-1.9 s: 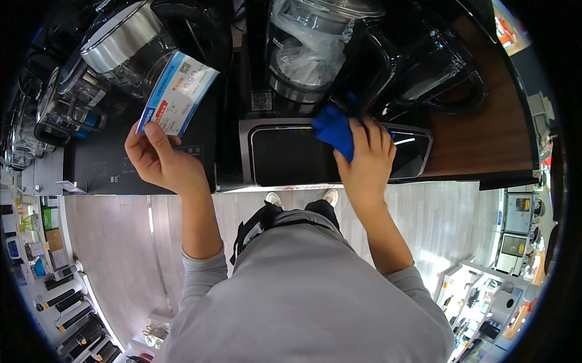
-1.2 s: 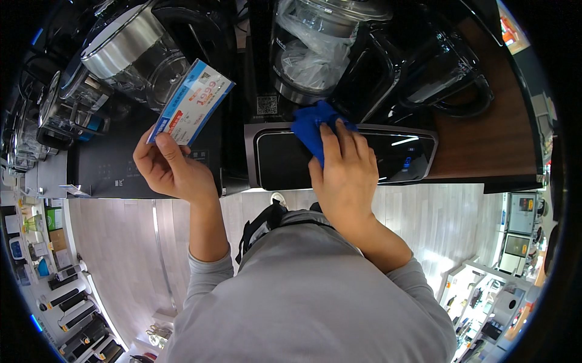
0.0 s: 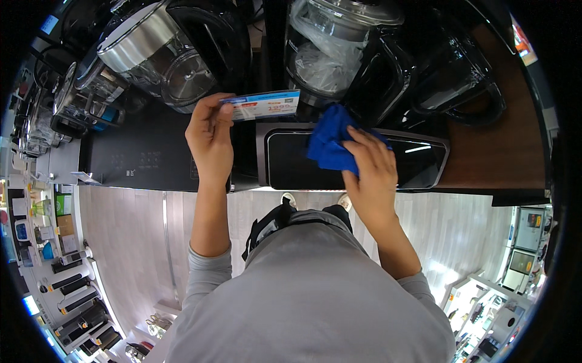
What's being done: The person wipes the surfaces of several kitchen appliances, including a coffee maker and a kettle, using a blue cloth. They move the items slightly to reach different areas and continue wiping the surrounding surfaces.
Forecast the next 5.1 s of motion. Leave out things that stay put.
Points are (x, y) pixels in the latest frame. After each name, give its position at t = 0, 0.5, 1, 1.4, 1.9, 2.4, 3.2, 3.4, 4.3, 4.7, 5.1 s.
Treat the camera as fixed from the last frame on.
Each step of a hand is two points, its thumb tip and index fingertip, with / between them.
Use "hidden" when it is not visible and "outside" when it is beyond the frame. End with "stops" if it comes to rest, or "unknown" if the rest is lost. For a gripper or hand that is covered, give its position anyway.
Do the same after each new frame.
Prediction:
blue cloth: (335, 140) (396, 156) (374, 133) (434, 137) (431, 116) (435, 153) (487, 222) (512, 209) (537, 194) (549, 193) (536, 183)
blue and white price tag: (262, 105) (289, 105) stops
left hand: (228, 103)/(231, 97) (252, 111)/(254, 103) (235, 110)/(235, 94) (219, 110)/(222, 98) (211, 114)/(215, 103) (215, 118)/(218, 105) (447, 215)/(452, 179) (495, 231)/(501, 177) (494, 204)/(506, 170) (485, 209)/(509, 177) (477, 206)/(489, 177)
right hand: (350, 168)/(348, 145) (403, 176)/(408, 161) (368, 159)/(382, 127) (437, 150)/(444, 137) (435, 122)/(443, 119) (423, 175)/(442, 157) (469, 231)/(493, 231) (492, 215)/(515, 219) (536, 194)/(542, 200) (543, 189)/(550, 196) (517, 200)/(537, 187)

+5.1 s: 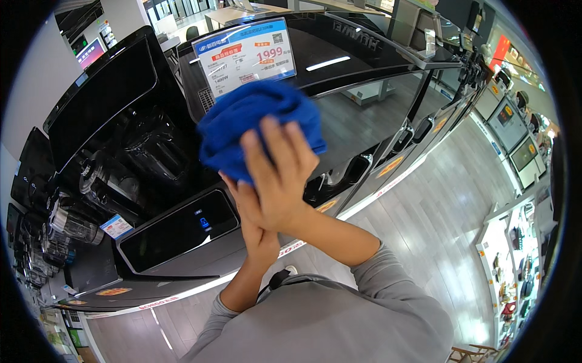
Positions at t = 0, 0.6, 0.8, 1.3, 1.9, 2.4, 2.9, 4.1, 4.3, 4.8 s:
blue cloth: (259, 129) (285, 190) (340, 166) (398, 127) (360, 182) (310, 182) (276, 200) (269, 207) (267, 209) (297, 196)
left hand: (273, 212)/(237, 184) (279, 230)/(256, 211) (330, 212)/(317, 192) (352, 208)/(342, 192) (358, 209)/(347, 198) (315, 219)/(294, 208) (279, 220)/(255, 200) (304, 224)/(305, 205) (292, 237)/(296, 224) (258, 214)/(254, 207)
right hand: (245, 180)/(249, 136) (277, 215)/(273, 206) (326, 188)/(333, 169) (394, 135)/(410, 118) (365, 195)/(361, 179) (321, 189)/(316, 167) (293, 211)/(284, 206) (255, 178)/(252, 167) (275, 210)/(268, 208) (312, 203)/(302, 193)

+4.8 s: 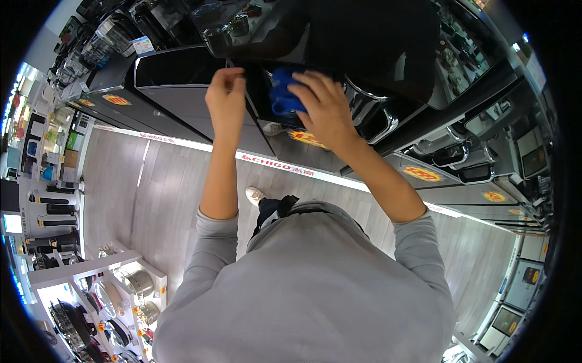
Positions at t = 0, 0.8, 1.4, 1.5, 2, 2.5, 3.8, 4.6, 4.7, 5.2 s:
blue cloth: (286, 91) (291, 127) (283, 103) (280, 108) (280, 119) (315, 134) hidden (323, 86) (317, 77) (338, 93)
left hand: (239, 80)/(241, 73) (286, 77)/(288, 72) (293, 73)/(286, 73) (292, 73)/(287, 74) (286, 70)/(287, 72) (285, 69)/(286, 70) (289, 84)/(290, 73) stops
right hand: (300, 112)/(292, 90) (291, 145)/(289, 138) (261, 121)/(257, 106) (259, 124)/(257, 109) (272, 139)/(272, 125) (324, 144)/(323, 128) (343, 68)/(350, 63) (336, 87)/(332, 73) (341, 77)/(341, 67) (378, 57)/(384, 48)

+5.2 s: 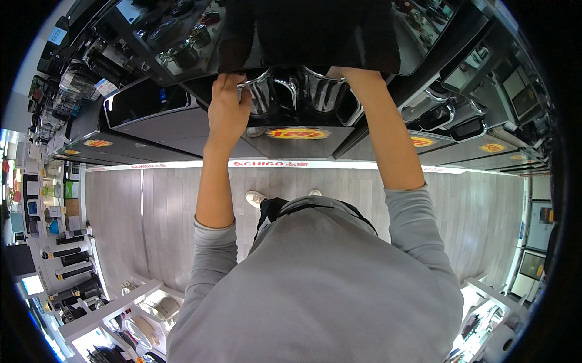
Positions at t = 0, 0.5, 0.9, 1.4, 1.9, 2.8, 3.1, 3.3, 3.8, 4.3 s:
blue cloth: (301, 83) (330, 99) (322, 90) (338, 100) (327, 138) (315, 128) (331, 119) (353, 104) (355, 127) (338, 144)
left hand: (244, 90)/(244, 78) (245, 90)/(243, 79) (245, 91)/(243, 79) (247, 93)/(245, 77) (308, 99)/(318, 76) (299, 80)/(319, 70) (300, 83)/(319, 71) (305, 87)/(317, 70) (304, 86)/(321, 72) (270, 91)/(289, 77)
right hand: (335, 35)/(339, 24) (341, 127)/(335, 97) (338, 104)/(335, 66) (342, 124)/(332, 96) (339, 151)/(333, 128) (321, 144)/(311, 123) (347, 140)/(340, 108) (358, 128)/(366, 94) (352, 138)/(370, 120) (336, 144)/(348, 141)

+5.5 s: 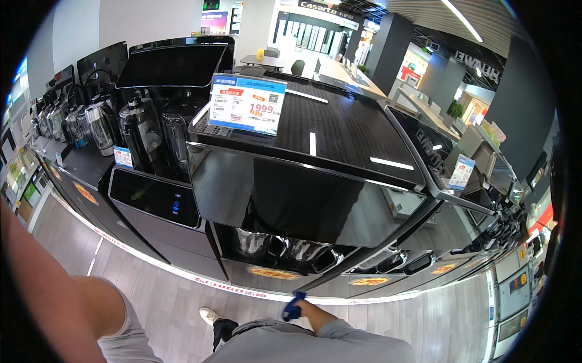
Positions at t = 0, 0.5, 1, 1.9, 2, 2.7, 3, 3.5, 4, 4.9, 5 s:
blue cloth: (294, 307) (332, 336) (321, 354) outside outside outside outside (445, 278) (454, 242) (405, 218) (409, 219)
right hand: (290, 304)/(288, 304) (338, 338)/(333, 335) (330, 355)/(324, 354) outside outside outside outside (442, 282)/(450, 277) (444, 244)/(458, 238) (396, 247)/(400, 224) (403, 243)/(405, 224)

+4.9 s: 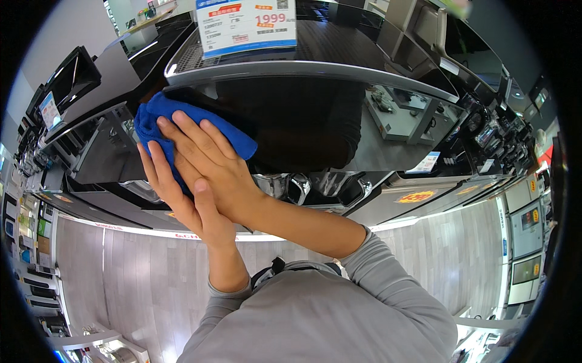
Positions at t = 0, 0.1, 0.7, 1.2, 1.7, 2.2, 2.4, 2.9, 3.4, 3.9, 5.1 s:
blue cloth: (186, 134) (189, 134) (343, 99) (452, 140) (398, 165) (236, 176) (193, 197) (235, 236) (259, 230) (272, 228) (262, 161)
left hand: (201, 177)/(153, 144) (212, 175)/(163, 140) (380, 173)/(384, 122) (454, 188)/(480, 164) (385, 206)/(407, 182) (246, 216)/(211, 192) (203, 237)/(167, 216) (232, 247)/(227, 228) (255, 237)/(242, 217) (211, 262)/(180, 224) (272, 199)/(251, 175)
right hand: (176, 178)/(166, 146) (183, 172)/(176, 144) (329, 151)/(336, 129) (424, 175)/(434, 163) (350, 189)/(362, 173) (216, 205)/(211, 179) (195, 227)/(181, 200) (241, 270)/(230, 234) (261, 245)/(266, 212) (271, 235)/(283, 208) (278, 174)/(258, 156)

